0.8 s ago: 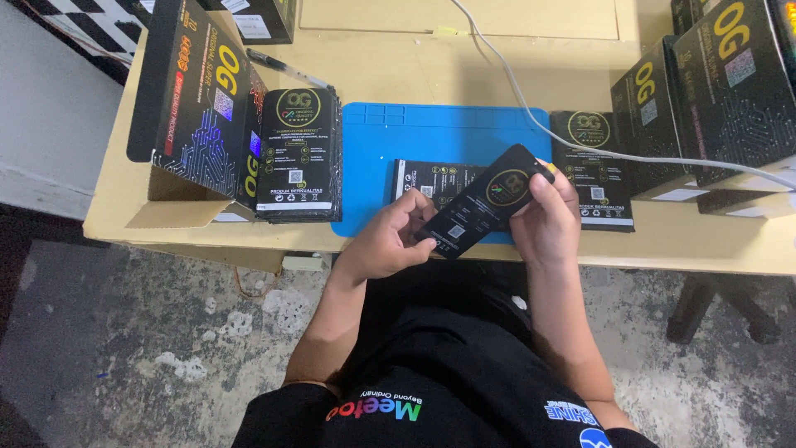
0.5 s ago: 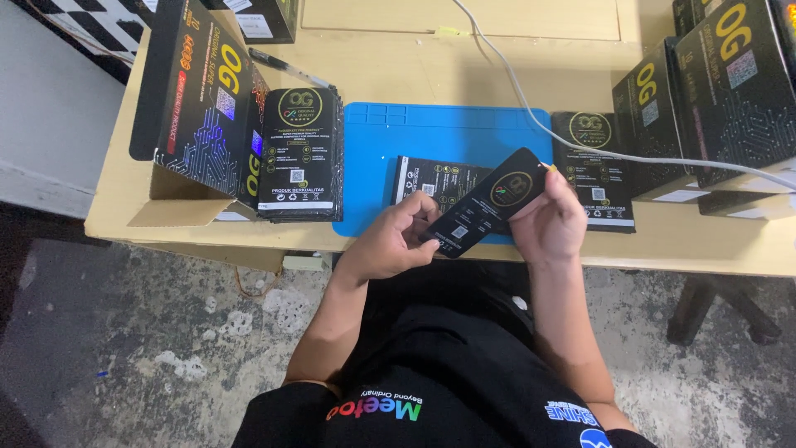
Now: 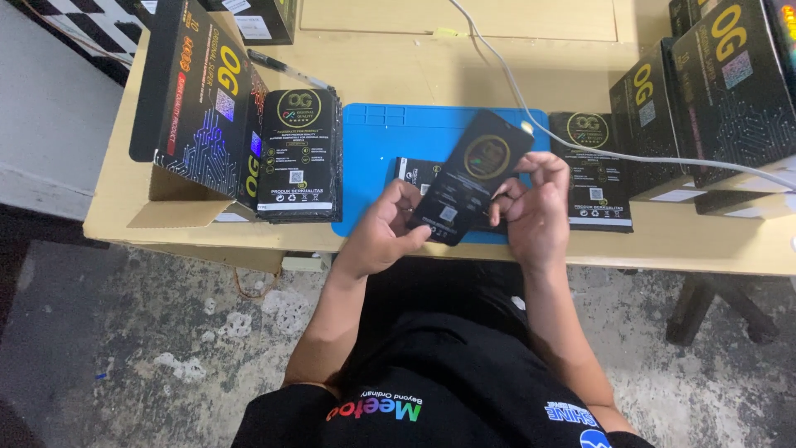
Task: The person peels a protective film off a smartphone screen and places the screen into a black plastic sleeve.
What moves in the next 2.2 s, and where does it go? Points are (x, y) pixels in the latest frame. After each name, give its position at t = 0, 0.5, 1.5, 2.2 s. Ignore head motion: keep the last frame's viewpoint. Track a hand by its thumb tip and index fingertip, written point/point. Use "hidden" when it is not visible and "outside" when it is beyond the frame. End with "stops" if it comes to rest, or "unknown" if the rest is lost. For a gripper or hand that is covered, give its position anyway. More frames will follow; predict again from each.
smartphone screen with black printed film: (471, 177) (470, 174) (474, 174) (402, 146)
left hand: (430, 230)/(419, 206) (429, 226)/(417, 203) (466, 239)/(468, 173) (407, 225)/(409, 166)
right hand: (551, 185)/(535, 157) (455, 229)/(450, 203) (453, 236)/(459, 188) (427, 255)/(412, 226)

